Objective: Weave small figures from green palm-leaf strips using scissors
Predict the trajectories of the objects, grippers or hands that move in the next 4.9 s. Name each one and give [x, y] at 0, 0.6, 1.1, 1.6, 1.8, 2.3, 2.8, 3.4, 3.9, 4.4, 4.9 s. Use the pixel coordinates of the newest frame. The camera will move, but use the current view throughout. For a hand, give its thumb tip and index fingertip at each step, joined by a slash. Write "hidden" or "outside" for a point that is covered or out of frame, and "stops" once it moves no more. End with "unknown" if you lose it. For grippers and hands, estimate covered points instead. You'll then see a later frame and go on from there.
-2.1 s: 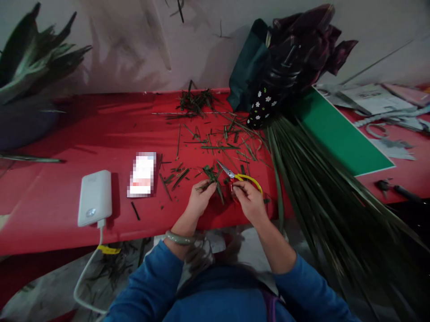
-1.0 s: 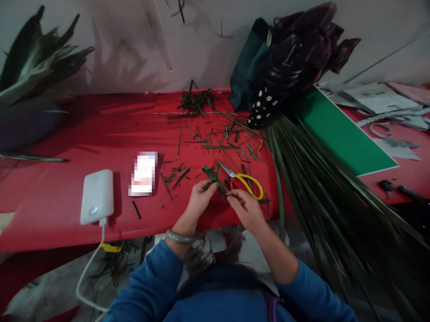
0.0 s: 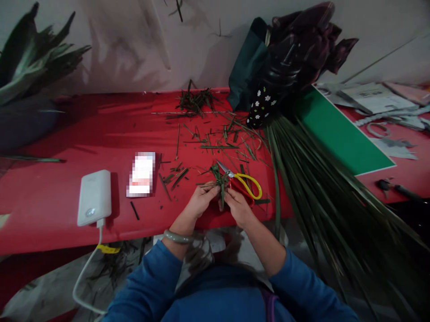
woven green palm-leaf figure: [220, 182] [218, 181] [216, 182] [223, 183] [223, 184] [224, 185] [227, 183] [219, 180] [217, 179] [210, 176] [209, 175]
left hand: [220, 188]/[224, 190] [217, 187]/[219, 186] [211, 182]/[215, 186] [219, 187]/[220, 189] [216, 186]/[217, 191] [214, 185]/[213, 193] [221, 189]/[223, 190] [217, 188]/[218, 182] [217, 188]/[218, 185] [212, 183]/[211, 182] [211, 183]/[210, 181]
right hand: [221, 192]/[221, 200] [219, 191]/[220, 201] [220, 192]/[218, 198] [227, 188]/[225, 189] [226, 189]/[225, 192] [227, 190]/[226, 195] [231, 188]/[230, 190] [221, 194]/[217, 192] [219, 195]/[216, 197] [217, 197]/[216, 199] [230, 193]/[226, 195]

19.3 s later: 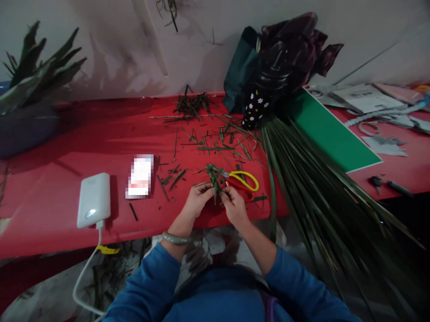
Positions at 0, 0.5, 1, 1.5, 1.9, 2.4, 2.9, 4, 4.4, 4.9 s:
left hand: [216, 189]/[216, 187] [215, 189]/[215, 186] [216, 190]/[216, 189] [214, 188]/[213, 187] [212, 186]/[211, 186] [218, 192]/[216, 192] [219, 193]/[217, 194] [219, 195]/[218, 197] stops

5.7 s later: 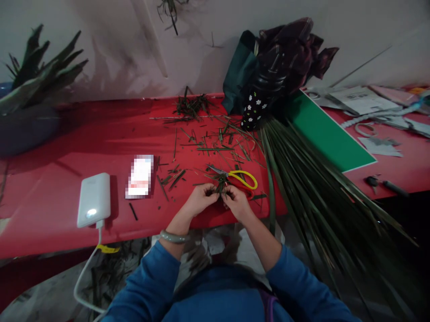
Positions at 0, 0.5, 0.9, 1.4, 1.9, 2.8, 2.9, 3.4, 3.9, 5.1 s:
woven green palm-leaf figure: [221, 183] [218, 182] [217, 183] [218, 183] [221, 184] [215, 190] [215, 189] [216, 188] [214, 192] [205, 185]
left hand: [219, 195]/[219, 195] [218, 194]/[216, 194] [215, 192]/[212, 193] [211, 194]/[209, 191] [205, 183]/[207, 185] [209, 189]/[211, 192] [208, 188]/[210, 192] [201, 185]/[207, 185] [210, 191]/[210, 188] [200, 181]/[200, 182]
right hand: [221, 195]/[223, 195] [222, 194]/[222, 193] [221, 193]/[220, 190] [222, 195]/[219, 191] [224, 196]/[221, 194] [224, 201]/[219, 199] [224, 200]/[218, 199] [226, 201]/[222, 201] [222, 201]/[217, 202] [243, 187]/[240, 180]

